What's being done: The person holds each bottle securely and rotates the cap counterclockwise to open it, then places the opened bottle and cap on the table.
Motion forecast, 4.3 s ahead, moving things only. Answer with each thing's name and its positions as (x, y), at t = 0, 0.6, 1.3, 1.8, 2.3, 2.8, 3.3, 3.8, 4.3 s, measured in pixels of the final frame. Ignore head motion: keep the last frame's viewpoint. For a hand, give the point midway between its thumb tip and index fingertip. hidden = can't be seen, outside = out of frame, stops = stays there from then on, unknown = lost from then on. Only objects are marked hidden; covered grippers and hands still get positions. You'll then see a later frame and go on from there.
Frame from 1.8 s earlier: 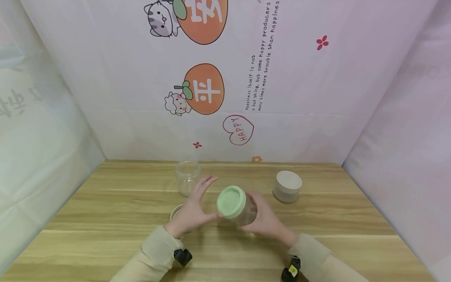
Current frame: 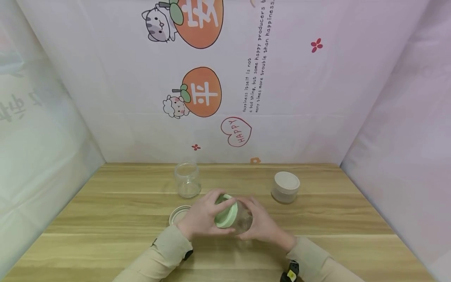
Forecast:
light green screw lid: (226, 211) (226, 209) (224, 210) (223, 211) (222, 212) (221, 215) (221, 218) stops
left hand: (240, 216) (240, 211) (239, 210) (233, 226) (229, 221) (229, 222) (229, 226) (231, 227) (232, 223)

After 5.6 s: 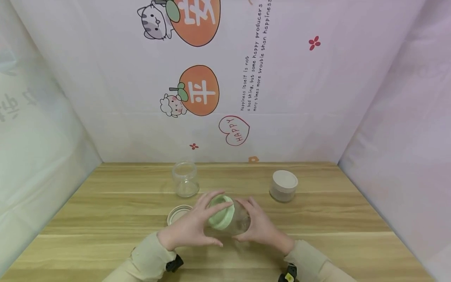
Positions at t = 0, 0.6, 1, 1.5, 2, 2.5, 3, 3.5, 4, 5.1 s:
left hand: (232, 224) (226, 222) (227, 223) (227, 223) (228, 220) (228, 216) (229, 209) (229, 203) (230, 209) (226, 222)

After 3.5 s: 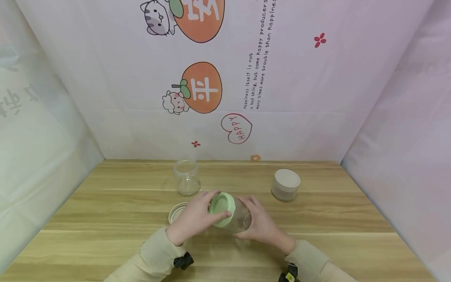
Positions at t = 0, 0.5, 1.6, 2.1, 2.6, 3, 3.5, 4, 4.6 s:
left hand: (231, 202) (232, 208) (228, 221) (228, 222) (231, 218) (231, 214) (230, 211) (230, 209) (230, 222)

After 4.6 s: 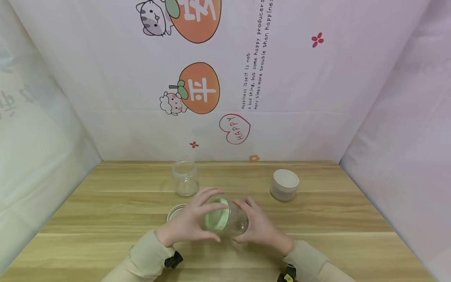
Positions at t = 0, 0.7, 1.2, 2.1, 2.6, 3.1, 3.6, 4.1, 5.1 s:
light green screw lid: (217, 215) (218, 217) (217, 217) (218, 214) (218, 216) (214, 213) (214, 209) (224, 214) (244, 213)
tall clear jar: (233, 218) (232, 219) (232, 219) (233, 218) (232, 220) (231, 218) (235, 212) (263, 198) (291, 197)
left hand: (229, 223) (229, 226) (231, 219) (231, 212) (231, 213) (227, 208) (226, 206) (233, 209) (250, 208)
right hand: (236, 220) (235, 221) (235, 221) (236, 221) (235, 222) (235, 220) (240, 214) (267, 201) (293, 202)

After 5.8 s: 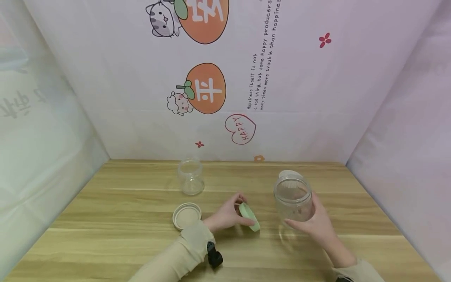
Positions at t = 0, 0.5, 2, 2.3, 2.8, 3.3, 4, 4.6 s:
tall clear jar: (294, 199) (292, 203) (287, 205) (285, 205) (280, 200) (263, 186) (248, 180) (239, 177)
left hand: (255, 213) (251, 214) (247, 215) (245, 207) (233, 193) (227, 198) (219, 203) (218, 204)
right hand: (296, 204) (294, 208) (290, 210) (290, 209) (284, 204) (267, 186) (252, 179) (241, 175)

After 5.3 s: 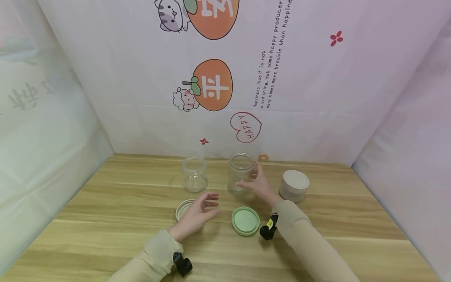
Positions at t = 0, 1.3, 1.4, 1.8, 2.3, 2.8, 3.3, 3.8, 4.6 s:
short jar with beige lid: (295, 186) (295, 186) (295, 186) (295, 186) (295, 186) (293, 185) (287, 189) (283, 193) (277, 202)
left hand: (224, 202) (242, 200) (243, 199) (248, 198) (251, 198) (259, 194) (263, 192) (263, 192) (259, 192)
right hand: (249, 171) (284, 199) (287, 200) (301, 199) (304, 188) (294, 184) (290, 187) (287, 190) (280, 201)

